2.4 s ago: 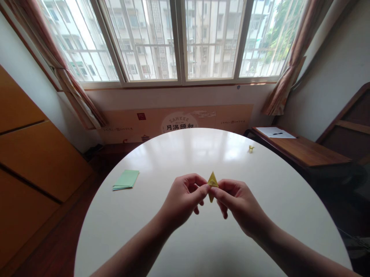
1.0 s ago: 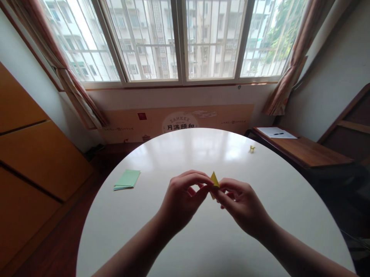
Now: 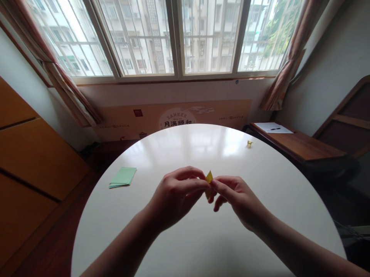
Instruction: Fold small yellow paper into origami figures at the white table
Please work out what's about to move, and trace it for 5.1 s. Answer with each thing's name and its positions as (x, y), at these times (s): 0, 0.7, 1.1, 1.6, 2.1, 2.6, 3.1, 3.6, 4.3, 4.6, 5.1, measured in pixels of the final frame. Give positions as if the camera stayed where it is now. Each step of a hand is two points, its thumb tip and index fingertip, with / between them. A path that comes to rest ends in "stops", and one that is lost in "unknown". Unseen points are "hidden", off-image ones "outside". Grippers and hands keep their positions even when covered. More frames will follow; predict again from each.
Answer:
pointed yellow folded paper: (209, 182) (211, 179) (209, 179) (211, 181) (210, 178) (211, 183) (206, 179) (211, 183) (210, 180) (206, 175) (207, 177)
left hand: (206, 189)/(214, 192) (209, 181)/(208, 182) (208, 180)/(209, 183) (210, 180)/(210, 187) (211, 183)/(210, 188) (210, 181)/(209, 190) (205, 176)/(204, 186) (211, 183)/(210, 190) (209, 180)/(205, 190) (206, 177)/(203, 182) (204, 179)/(204, 177)
right hand: (211, 182)/(203, 193) (213, 181)/(204, 187) (210, 183)/(205, 185) (211, 182)/(209, 190) (210, 184)/(207, 185) (210, 183)/(211, 190) (214, 178)/(212, 184) (212, 182)/(213, 190) (212, 180)/(211, 189) (206, 183)/(204, 187) (205, 185)/(204, 190)

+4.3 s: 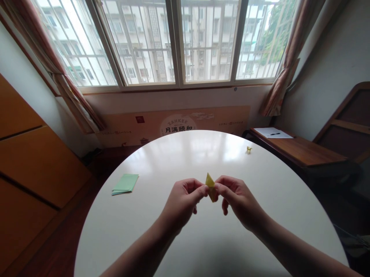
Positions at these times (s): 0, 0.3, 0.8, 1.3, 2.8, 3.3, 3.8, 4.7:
left hand: (210, 186)/(207, 196) (207, 183)/(204, 189) (205, 186)/(205, 184) (203, 185)/(201, 184) (203, 192)/(212, 185) (203, 190)/(213, 183) stops
right hand: (213, 187)/(212, 195) (207, 190)/(205, 193) (206, 191)/(206, 197) (207, 192)/(205, 200) (206, 192)/(205, 192) (207, 190)/(203, 188) (208, 189)/(202, 186) (209, 187)/(203, 186)

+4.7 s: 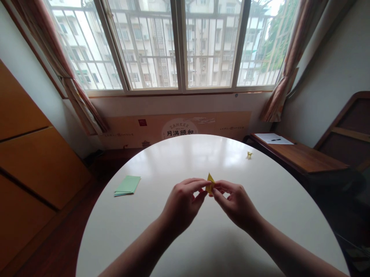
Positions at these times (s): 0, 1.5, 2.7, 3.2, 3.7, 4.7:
left hand: (205, 192)/(214, 184) (206, 191)/(210, 186) (208, 194)/(212, 186) (203, 191)/(209, 183) (204, 193)/(210, 184) (208, 190)/(209, 190)
right hand: (210, 189)/(205, 189) (212, 186)/(206, 198) (212, 185)/(206, 200) (209, 193)/(202, 198) (206, 197)/(201, 196) (206, 193)/(204, 198)

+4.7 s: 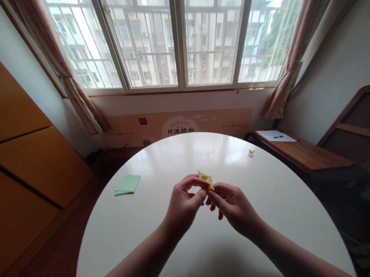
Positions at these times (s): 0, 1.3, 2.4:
right hand: (206, 193)/(204, 198) (210, 189)/(207, 198) (210, 195)/(206, 190)

